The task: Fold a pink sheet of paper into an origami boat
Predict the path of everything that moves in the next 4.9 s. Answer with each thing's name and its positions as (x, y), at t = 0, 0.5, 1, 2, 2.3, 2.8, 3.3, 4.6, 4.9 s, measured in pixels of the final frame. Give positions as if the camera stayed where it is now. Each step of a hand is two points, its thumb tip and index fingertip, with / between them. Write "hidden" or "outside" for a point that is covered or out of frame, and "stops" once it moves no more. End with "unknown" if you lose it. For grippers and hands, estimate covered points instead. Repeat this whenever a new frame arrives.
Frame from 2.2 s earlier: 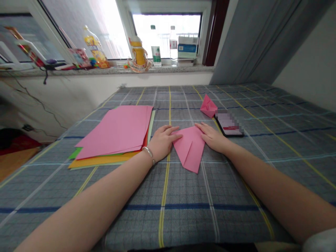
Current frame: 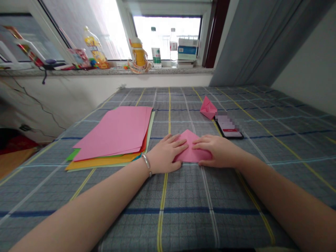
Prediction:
left hand: (181, 162)/(190, 147) (183, 160)/(192, 155) (188, 160)/(192, 154) (180, 148)/(174, 148) (179, 146)/(175, 144) (180, 151)/(180, 148) (180, 148)/(178, 146) (179, 145)/(183, 143) (189, 155)/(192, 145)
right hand: (199, 163)/(192, 150) (200, 160)/(195, 156) (201, 156)/(198, 157) (200, 146)/(201, 146) (199, 144)/(200, 143) (193, 151)/(194, 152) (191, 146)/(198, 145) (192, 143)/(194, 142) (192, 142)/(196, 142)

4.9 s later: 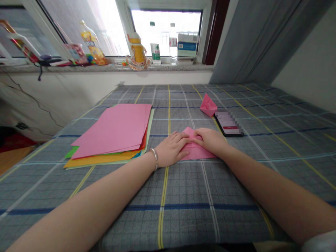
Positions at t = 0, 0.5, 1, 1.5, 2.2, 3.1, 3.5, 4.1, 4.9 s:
left hand: (189, 152)/(192, 142) (192, 159)/(199, 144) (193, 162)/(200, 145) (194, 162)/(200, 144) (194, 162)/(200, 145) (190, 162)/(197, 145) (189, 163)/(196, 147) (186, 157)/(192, 149) (168, 152)/(167, 157)
right hand: (192, 139)/(196, 139) (209, 141)/(209, 136) (214, 143)/(214, 139) (217, 147)/(224, 148) (209, 134)/(208, 134) (195, 143)/(193, 129) (194, 142)/(193, 129) (201, 146)/(197, 126) (219, 146)/(204, 127)

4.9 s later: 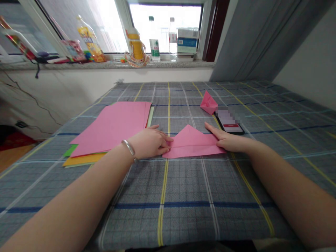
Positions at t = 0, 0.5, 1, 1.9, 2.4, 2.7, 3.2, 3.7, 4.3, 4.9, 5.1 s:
pink paper being folded: (192, 143) (192, 144) (193, 141) (197, 137) (193, 133) (192, 136) (192, 129) (195, 132) (189, 129) (189, 141) (189, 142)
right hand: (220, 144)/(204, 125) (221, 143)/(205, 126) (221, 139)/(206, 125) (205, 127)/(205, 127) (201, 132)/(198, 127) (199, 135)/(199, 136) (194, 137)/(193, 135) (200, 132)/(211, 112) (206, 124)/(206, 120) (205, 133)/(204, 133) (205, 134)/(204, 133)

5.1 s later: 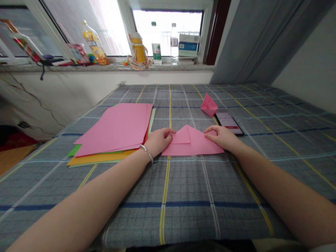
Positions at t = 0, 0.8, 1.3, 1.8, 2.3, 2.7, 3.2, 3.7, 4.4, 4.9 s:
pink paper being folded: (190, 143) (190, 143) (190, 140) (188, 137) (187, 137) stops
left hand: (170, 136)/(174, 134) (185, 151)/(191, 142) (188, 156)/(191, 146) (183, 142)/(179, 145) (182, 140)/(179, 139) (180, 139)/(178, 139) (171, 145)/(165, 140) (167, 144)/(162, 144) (171, 143)/(163, 143) (175, 138)/(176, 131)
right hand: (206, 136)/(205, 135) (195, 157)/(189, 142) (198, 152)/(194, 152) (196, 140)/(197, 139) (194, 138)/(196, 138) (194, 138)/(196, 138) (194, 139)/(196, 138) (194, 138)/(196, 138) (192, 138)/(193, 137) (191, 138)/(194, 137)

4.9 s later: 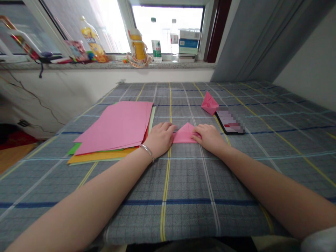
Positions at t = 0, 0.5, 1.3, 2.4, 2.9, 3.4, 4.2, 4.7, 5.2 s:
pink paper being folded: (185, 134) (192, 134) (197, 135) (194, 136) (194, 136) (195, 136) (195, 135) (193, 134) (190, 134)
left hand: (175, 136)/(176, 130) (191, 137)/(190, 127) (196, 139)/(197, 128) (195, 142)/(197, 129) (189, 141)/(198, 137) (192, 141)/(197, 142) (192, 141)/(195, 143) (187, 144)/(190, 145) (177, 144)/(181, 145)
right hand: (192, 137)/(194, 135) (196, 134)/(198, 132) (212, 136)/(210, 130) (199, 143)/(198, 144) (210, 142)/(208, 145) unknown

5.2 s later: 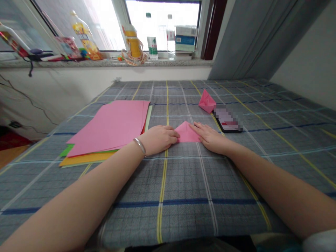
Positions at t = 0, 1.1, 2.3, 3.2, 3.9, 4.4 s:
pink paper being folded: (187, 133) (186, 133) (187, 132) (193, 138) (194, 134) (186, 136)
left hand: (175, 144)/(178, 144) (161, 139)/(163, 140) (173, 136)/(174, 132) (178, 144)/(181, 132) (179, 142)/(179, 135) (173, 144)/(175, 138)
right hand: (200, 136)/(188, 124) (202, 137)/(192, 127) (206, 134)/(203, 132) (215, 125)/(209, 126) (205, 129)/(203, 131) (191, 150)/(187, 143)

